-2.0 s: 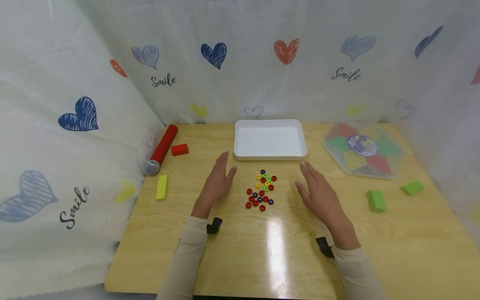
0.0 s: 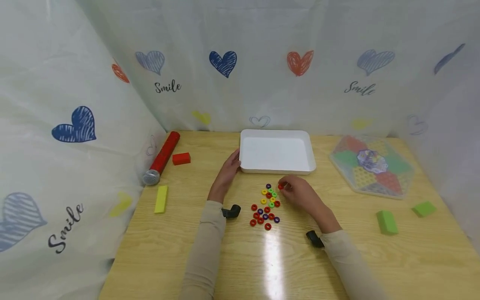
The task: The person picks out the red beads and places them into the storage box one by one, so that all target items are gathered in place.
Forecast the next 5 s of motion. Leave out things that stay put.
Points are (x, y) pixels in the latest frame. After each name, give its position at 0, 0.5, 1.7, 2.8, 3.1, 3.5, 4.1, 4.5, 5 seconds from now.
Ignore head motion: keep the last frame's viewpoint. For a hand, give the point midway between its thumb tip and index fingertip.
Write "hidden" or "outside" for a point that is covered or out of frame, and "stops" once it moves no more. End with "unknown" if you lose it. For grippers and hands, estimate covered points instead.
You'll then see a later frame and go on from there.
red ring bead: (281, 187) (265, 153) (249, 144) stops
right hand: (278, 189) (263, 156) (248, 144) (255, 162) (264, 182) (266, 195) (263, 199) (263, 199) (264, 191)

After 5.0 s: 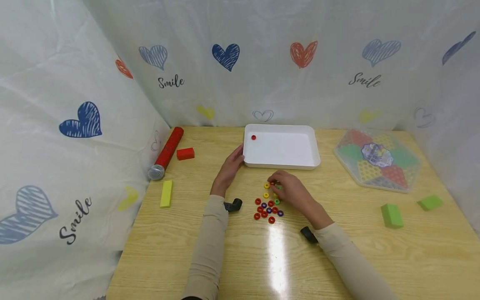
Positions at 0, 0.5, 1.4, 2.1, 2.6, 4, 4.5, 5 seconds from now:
red ring bead: (273, 183) (282, 158) (272, 132) (265, 133) (262, 138) stops
right hand: (267, 186) (278, 160) (269, 134) (262, 135) (259, 140) (265, 142) (271, 164) (277, 189)

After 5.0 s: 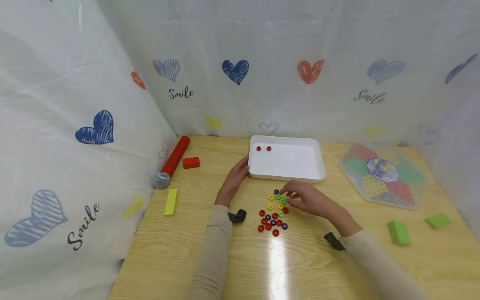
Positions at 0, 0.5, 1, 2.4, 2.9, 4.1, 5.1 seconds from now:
red ring bead: (285, 210) (285, 210) (285, 209) (289, 200) (293, 178) (285, 144) (278, 149)
right hand: (282, 199) (282, 209) (282, 213) (286, 202) (290, 180) (283, 145) (276, 150)

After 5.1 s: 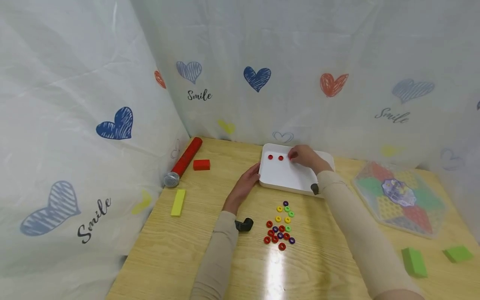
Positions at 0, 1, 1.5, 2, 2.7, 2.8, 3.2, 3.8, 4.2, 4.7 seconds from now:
red ring bead: (269, 224) (269, 224) (269, 224) (269, 224) (269, 224) (269, 224) (274, 216) (291, 190) (299, 181) (306, 170)
right hand: (289, 159) (292, 178) (271, 212) (265, 225) (263, 229) (263, 229) (269, 221) (288, 193) (296, 182) (303, 171)

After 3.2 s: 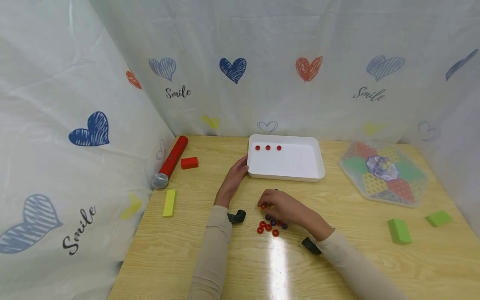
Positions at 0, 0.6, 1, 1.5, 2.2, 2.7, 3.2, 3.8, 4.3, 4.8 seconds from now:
red ring bead: (263, 206) (278, 179) (285, 169) (291, 157) (293, 150) (292, 149) (289, 149) stops
right hand: (259, 211) (275, 182) (282, 170) (288, 159) (291, 152) (291, 150) (288, 151) (286, 150) (288, 149) (281, 164)

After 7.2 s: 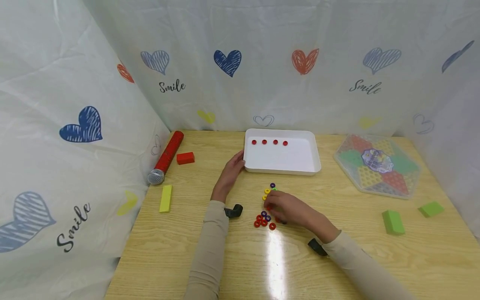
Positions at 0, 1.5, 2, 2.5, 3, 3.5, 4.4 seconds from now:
red ring bead: (270, 208) (284, 175) (291, 159) (297, 148) (298, 142) (299, 137) (297, 142)
right hand: (265, 212) (281, 179) (288, 162) (294, 150) (296, 143) (296, 139) (296, 144)

